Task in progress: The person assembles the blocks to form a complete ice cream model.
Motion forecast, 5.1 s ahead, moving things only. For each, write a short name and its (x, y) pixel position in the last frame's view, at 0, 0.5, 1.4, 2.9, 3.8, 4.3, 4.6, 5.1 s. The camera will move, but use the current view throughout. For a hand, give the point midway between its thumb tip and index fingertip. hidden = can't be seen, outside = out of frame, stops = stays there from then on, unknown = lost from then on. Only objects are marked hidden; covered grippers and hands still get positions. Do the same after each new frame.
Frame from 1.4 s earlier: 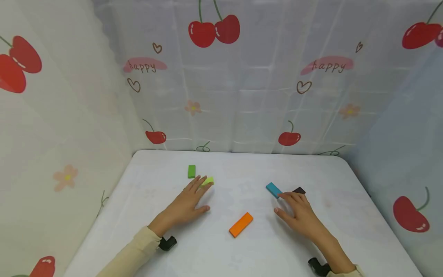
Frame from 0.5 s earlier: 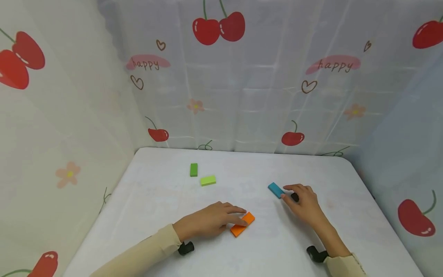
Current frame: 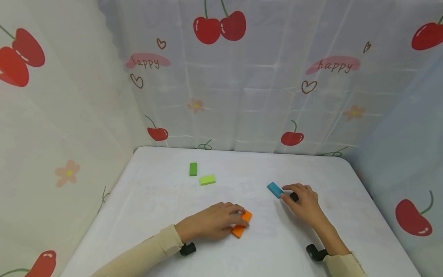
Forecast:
blue block: (276, 190) (276, 190) (273, 190) (259, 193) (251, 196) (248, 196) stops
right hand: (284, 192) (282, 192) (281, 192) (268, 194) (260, 196) (256, 196) stops

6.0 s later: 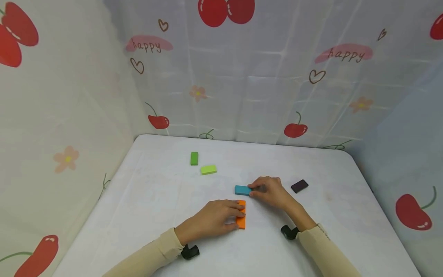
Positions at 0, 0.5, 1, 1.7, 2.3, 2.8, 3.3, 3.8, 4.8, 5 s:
dark brown block: (299, 186) (299, 186) (299, 186) (299, 186) (299, 186) (299, 186) (299, 186) (299, 185) (291, 186) (286, 185)
right hand: (250, 191) (249, 193) (248, 195) (248, 197) (248, 197) (249, 197) (266, 183) (305, 183) (300, 186) (294, 186)

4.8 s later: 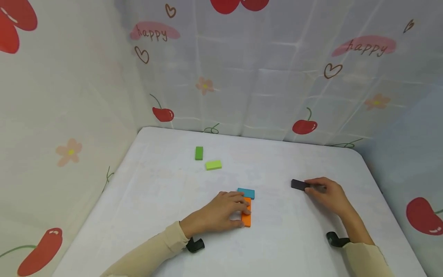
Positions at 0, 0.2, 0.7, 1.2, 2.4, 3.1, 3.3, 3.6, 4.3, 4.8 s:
dark brown block: (300, 185) (294, 184) (289, 183) (283, 182) (270, 179) (263, 180) (262, 180) (260, 180) (255, 181) (254, 180)
right hand: (308, 185) (302, 185) (297, 184) (290, 183) (277, 180) (270, 180) (269, 180) (267, 180) (262, 181) (261, 181)

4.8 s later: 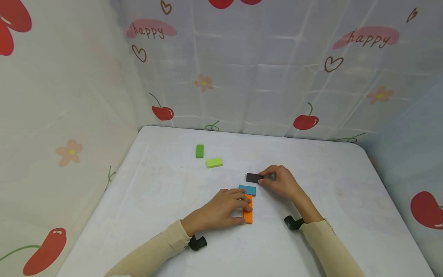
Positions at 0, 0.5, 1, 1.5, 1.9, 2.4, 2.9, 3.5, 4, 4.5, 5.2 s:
right hand: (261, 178) (259, 179) (257, 179) (257, 178) (255, 178) (254, 179) (253, 180) (253, 180) (253, 180) (253, 183) (253, 193)

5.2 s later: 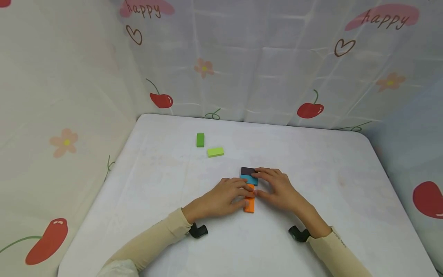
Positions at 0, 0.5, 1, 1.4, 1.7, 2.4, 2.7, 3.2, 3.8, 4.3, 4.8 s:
left hand: (253, 200) (252, 197) (252, 197) (253, 198) (253, 200) (218, 155) (213, 155) (213, 156) (213, 156) (214, 156) (218, 157)
right hand: (256, 184) (255, 187) (254, 192) stops

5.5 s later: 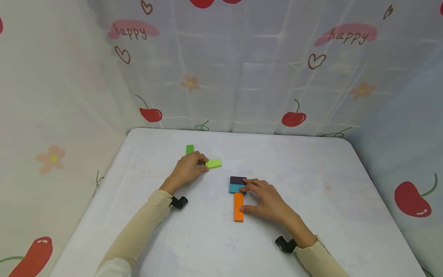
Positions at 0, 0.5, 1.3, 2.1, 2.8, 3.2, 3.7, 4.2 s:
light lime-green block: (213, 163) (214, 164) (217, 165) (221, 165) (227, 167) (229, 167) (232, 168) (234, 169)
left hand: (210, 166) (211, 166) (215, 167) (218, 167) (224, 168) (225, 168) (229, 170) (230, 168)

